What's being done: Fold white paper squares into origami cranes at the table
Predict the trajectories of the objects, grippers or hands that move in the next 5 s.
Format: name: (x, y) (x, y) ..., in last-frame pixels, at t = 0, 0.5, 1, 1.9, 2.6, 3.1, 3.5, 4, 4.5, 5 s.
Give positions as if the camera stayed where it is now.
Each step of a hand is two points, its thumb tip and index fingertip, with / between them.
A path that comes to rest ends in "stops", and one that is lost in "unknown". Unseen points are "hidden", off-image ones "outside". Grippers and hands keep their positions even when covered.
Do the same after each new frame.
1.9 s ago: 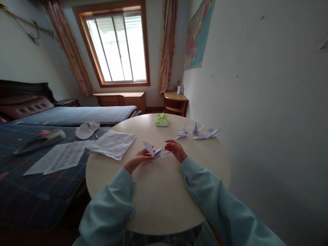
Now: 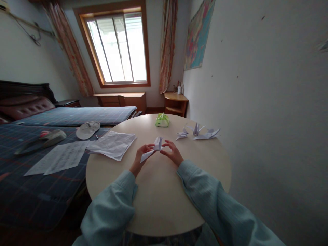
white origami paper: (156, 148) (159, 150) (162, 151) (165, 152) (163, 160) (160, 159) (161, 160) (160, 153) stops
left hand: (156, 151)/(151, 153) (159, 156)/(158, 152) (160, 152)/(159, 156) (164, 158)/(162, 164) (158, 150)/(157, 158) (156, 151)/(155, 157) (158, 151)/(156, 157) (162, 154)/(159, 153) (158, 152)/(157, 144) (154, 149)/(157, 151)
right hand: (160, 152)/(162, 146) (159, 152)/(157, 152) (162, 149)/(162, 147) (162, 151)/(163, 147) (163, 158)/(158, 156) (159, 153)/(162, 155) (159, 155)/(161, 155) (163, 149)/(164, 151) stops

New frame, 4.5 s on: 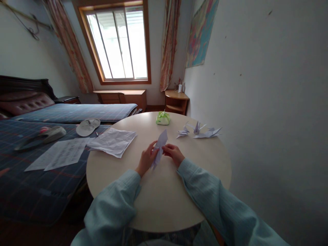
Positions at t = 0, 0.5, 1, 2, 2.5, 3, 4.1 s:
left hand: (159, 149)/(158, 142) (155, 147)/(157, 148) (156, 148)/(159, 149) (150, 144)/(152, 144) (150, 144)/(150, 143) (155, 145)/(157, 146) (148, 146)/(148, 142)

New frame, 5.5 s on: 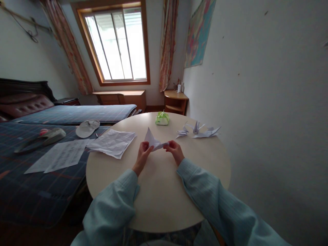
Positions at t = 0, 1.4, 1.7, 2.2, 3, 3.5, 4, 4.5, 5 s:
white origami paper: (153, 143) (153, 143) (154, 144) (152, 144) (154, 146) (155, 145) (156, 144) (162, 137) (159, 135)
left hand: (153, 146)/(149, 144) (150, 146)/(145, 144) (149, 145)/(144, 143) (146, 144)/(143, 143) (145, 141)/(151, 142) (146, 141)/(153, 142) (144, 141)/(150, 143) (156, 149)/(154, 142) (157, 150)/(152, 140)
right hand: (164, 146)/(167, 145) (164, 144)/(167, 143) (166, 144)/(169, 142) (172, 141)/(170, 140) (163, 146)/(162, 144) (161, 147)/(162, 146) (165, 144)/(164, 146) (170, 141)/(170, 141) (163, 145)/(164, 145)

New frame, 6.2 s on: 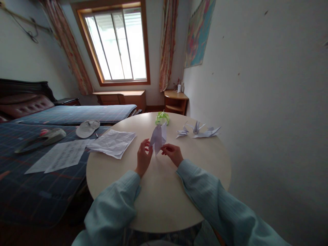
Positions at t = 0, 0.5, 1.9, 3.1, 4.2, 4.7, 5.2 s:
left hand: (152, 146)/(149, 140) (150, 145)/(152, 144) (153, 147)/(154, 146) (155, 150)/(151, 144) (150, 149)/(152, 146) (156, 152)/(157, 154) (156, 153)/(156, 155)
right hand: (161, 149)/(161, 148) (162, 147)/(162, 147) (167, 144)/(167, 145) (159, 153)/(158, 155) (164, 145)/(165, 145) (159, 151)/(167, 137) (165, 149)/(166, 139)

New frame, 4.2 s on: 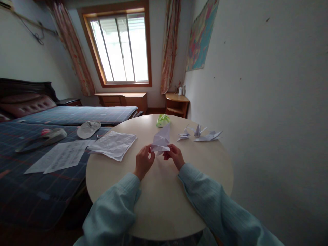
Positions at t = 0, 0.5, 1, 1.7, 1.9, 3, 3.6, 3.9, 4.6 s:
white origami paper: (161, 141) (164, 142) (164, 144) (157, 144) (156, 144) (158, 147) (160, 154) (158, 155) (157, 157)
left hand: (151, 152)/(153, 148) (157, 155)/(158, 157) (157, 155)/(157, 158) (151, 151)/(151, 143) (150, 150)/(151, 143) (147, 159)/(158, 153) (155, 155)/(158, 159) (158, 159)/(157, 152) (152, 152)/(148, 146)
right hand: (166, 148)/(167, 148) (161, 154)/(169, 140) (166, 152)/(167, 142) (167, 149)/(164, 143) (168, 150)/(164, 143) (180, 149)/(171, 148) (162, 162)/(160, 154) (156, 169)/(156, 156) (156, 160)/(157, 150)

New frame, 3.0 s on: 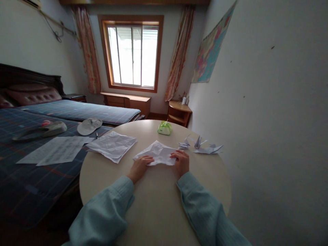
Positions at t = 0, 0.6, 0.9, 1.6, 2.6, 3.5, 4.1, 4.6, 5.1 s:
white origami paper: (157, 154) (158, 160) (156, 161) (155, 163) (156, 166) (124, 134) (113, 142) stops
small white paper crane: (184, 145) (184, 145) (184, 145) (184, 145) (184, 145) (184, 145) (184, 145) (184, 144) (167, 147)
left hand: (144, 164)/(155, 159) (152, 161)/(155, 166) (155, 166)/(155, 158) (150, 158)/(147, 151) (145, 157)/(142, 150) (115, 143)/(114, 144) (114, 148)/(115, 145) (142, 152)/(146, 152) (151, 154)/(152, 150)
right hand: (178, 158)/(170, 156) (159, 169)/(158, 160) (152, 176)/(154, 163) (153, 167)/(155, 156) (163, 161)/(166, 152) (169, 153)/(168, 155) (176, 151)/(175, 148) (176, 152)/(177, 148) (173, 150)/(172, 143)

